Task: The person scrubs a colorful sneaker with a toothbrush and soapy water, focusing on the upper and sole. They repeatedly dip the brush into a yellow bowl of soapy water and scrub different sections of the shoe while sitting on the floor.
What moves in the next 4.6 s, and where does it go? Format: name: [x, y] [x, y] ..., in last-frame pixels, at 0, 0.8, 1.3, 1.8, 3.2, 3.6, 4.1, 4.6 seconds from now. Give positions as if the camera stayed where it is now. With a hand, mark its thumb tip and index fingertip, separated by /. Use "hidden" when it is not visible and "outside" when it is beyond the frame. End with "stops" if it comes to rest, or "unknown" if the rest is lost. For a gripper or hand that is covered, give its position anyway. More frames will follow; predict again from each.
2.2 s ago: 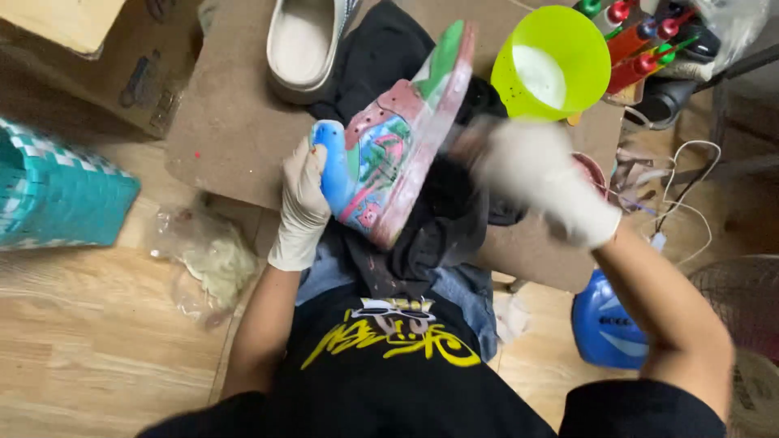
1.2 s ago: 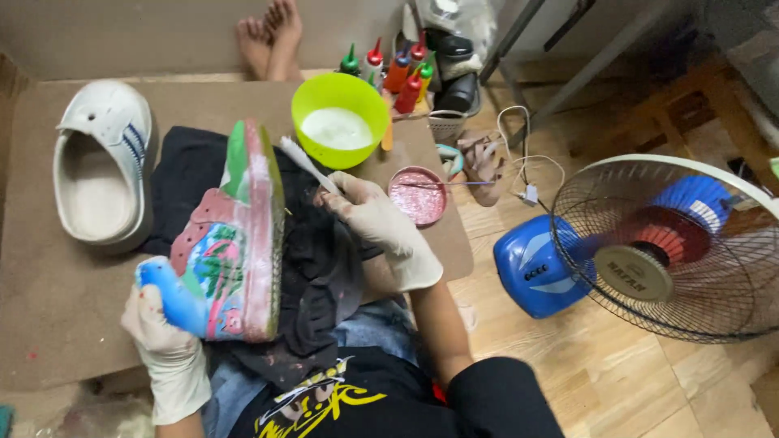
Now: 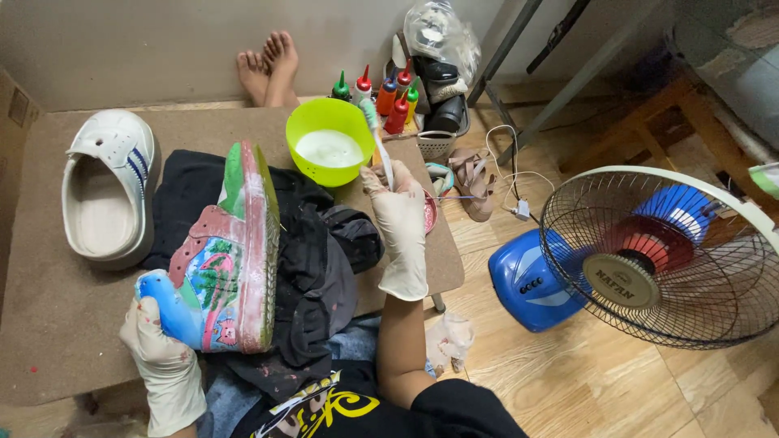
white toothbrush: [382, 151] [441, 153] [443, 156] [453, 165] [278, 234] [283, 222] [277, 246] [281, 198]
left hand: [146, 297]/[169, 291] [146, 298]/[168, 284] [145, 297]/[167, 282] [147, 298]/[169, 282] [166, 294]/[170, 285] [146, 290]/[174, 292] [149, 293]/[172, 294] [153, 296]/[170, 289]
right hand: [366, 169]/[368, 171] [401, 177]/[390, 156] [410, 162]/[404, 151] [399, 174]/[410, 167] [288, 229]/[292, 227] [292, 229]/[305, 238] [282, 239]/[299, 244] [278, 228]/[292, 226]

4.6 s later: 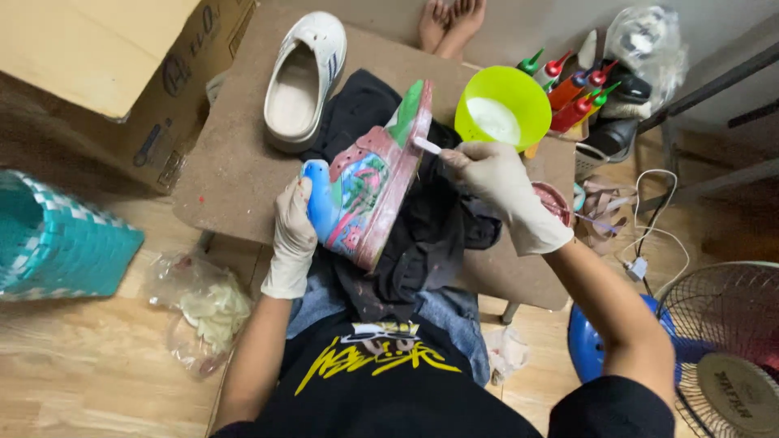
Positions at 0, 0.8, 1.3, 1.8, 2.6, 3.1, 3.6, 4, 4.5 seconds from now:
colorful painted sneaker: [371, 180] [363, 194] [362, 183] [366, 184] [370, 202] [372, 196] [367, 183] [369, 196] [367, 180]
white toothbrush: [441, 152] [397, 207] [403, 182] [421, 156] [387, 243] [413, 216] [425, 167] [419, 186] [409, 191]
right hand: [427, 179]/[436, 182] [410, 185]/[428, 204] [409, 176]/[428, 189] [405, 170]/[428, 192] [406, 216]/[403, 214] [410, 240]/[424, 237] [412, 208]/[416, 206] [409, 222]/[413, 216] [419, 196]/[430, 196]

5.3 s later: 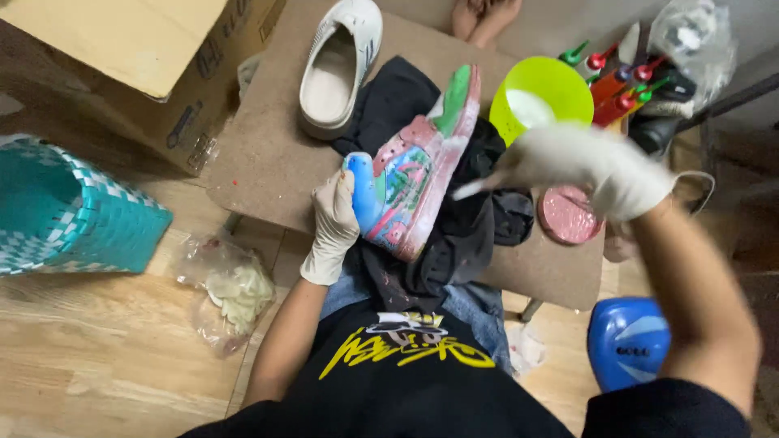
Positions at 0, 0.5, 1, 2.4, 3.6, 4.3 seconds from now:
colorful painted sneaker: [411, 170] [411, 174] [411, 170] [411, 172] [416, 187] [413, 174]
white toothbrush: [483, 184] [539, 124] [569, 138] [431, 222] [452, 208] [476, 148]
left hand: [345, 176]/[350, 190] [346, 175]/[354, 190] [345, 176]/[345, 192] [352, 185]/[350, 175] [359, 197]/[361, 194] [359, 187]/[359, 175]
right hand: [490, 173]/[508, 169] [535, 133]/[567, 123] [571, 143]/[576, 175] [443, 202]/[445, 203] [445, 227]/[451, 224] [466, 202]/[464, 201]

